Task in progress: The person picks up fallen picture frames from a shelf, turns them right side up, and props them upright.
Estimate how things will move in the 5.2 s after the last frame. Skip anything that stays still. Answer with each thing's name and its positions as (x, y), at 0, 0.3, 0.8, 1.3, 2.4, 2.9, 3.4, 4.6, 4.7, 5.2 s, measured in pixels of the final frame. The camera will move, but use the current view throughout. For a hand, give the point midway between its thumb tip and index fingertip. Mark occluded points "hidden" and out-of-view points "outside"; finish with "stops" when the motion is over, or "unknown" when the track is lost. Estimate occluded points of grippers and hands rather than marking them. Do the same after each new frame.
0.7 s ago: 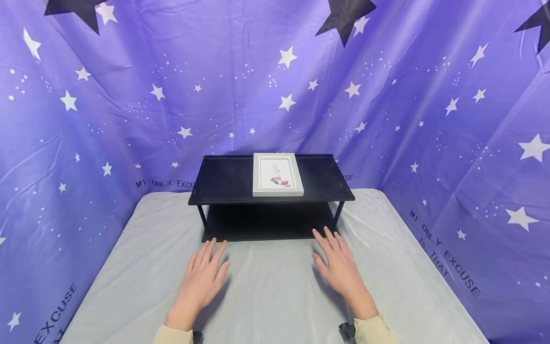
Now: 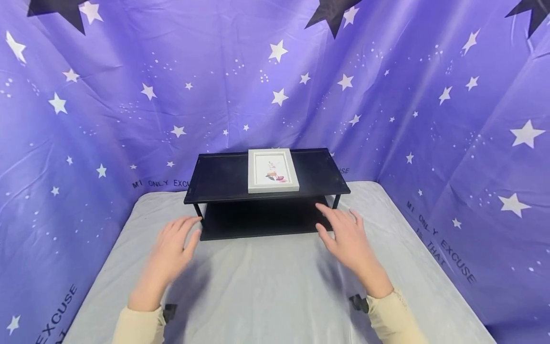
white picture frame with floral print: (272, 170) (272, 170) (272, 170) (272, 170) (271, 170) (270, 162) (271, 154) stops
left hand: (203, 225) (198, 204) (222, 173) (245, 172) (254, 179) (251, 174) stops
right hand: (321, 216) (324, 195) (308, 170) (299, 167) (297, 172) (297, 168) (298, 163) (299, 166) (299, 165) (288, 133)

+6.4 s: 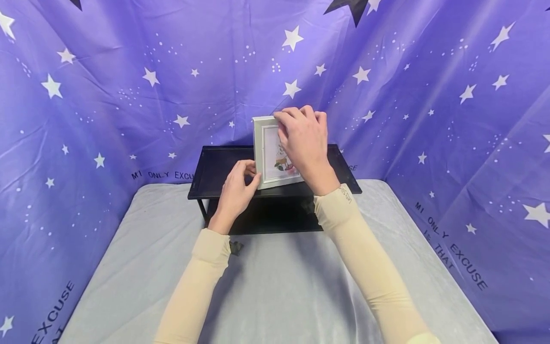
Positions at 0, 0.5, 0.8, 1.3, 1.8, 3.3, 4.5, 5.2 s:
left hand: (262, 170) (265, 171) (270, 170) (280, 171) (277, 171) (266, 161) (259, 161) (267, 148)
right hand: (279, 116) (266, 120) (267, 121) (273, 120) (277, 121) (280, 123) (262, 126) (284, 108)

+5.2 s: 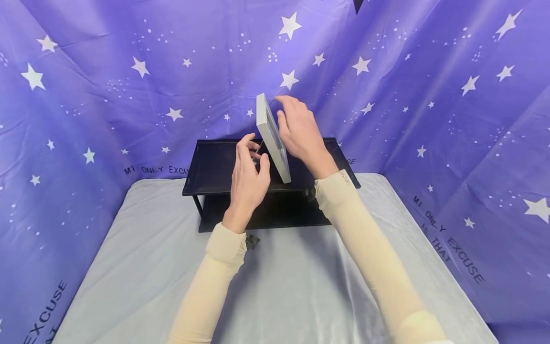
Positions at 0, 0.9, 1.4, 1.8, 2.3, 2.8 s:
left hand: (264, 143) (276, 147) (278, 149) (275, 148) (272, 147) (262, 145)
right hand: (281, 101) (274, 108) (275, 109) (281, 110) (288, 112) (298, 117)

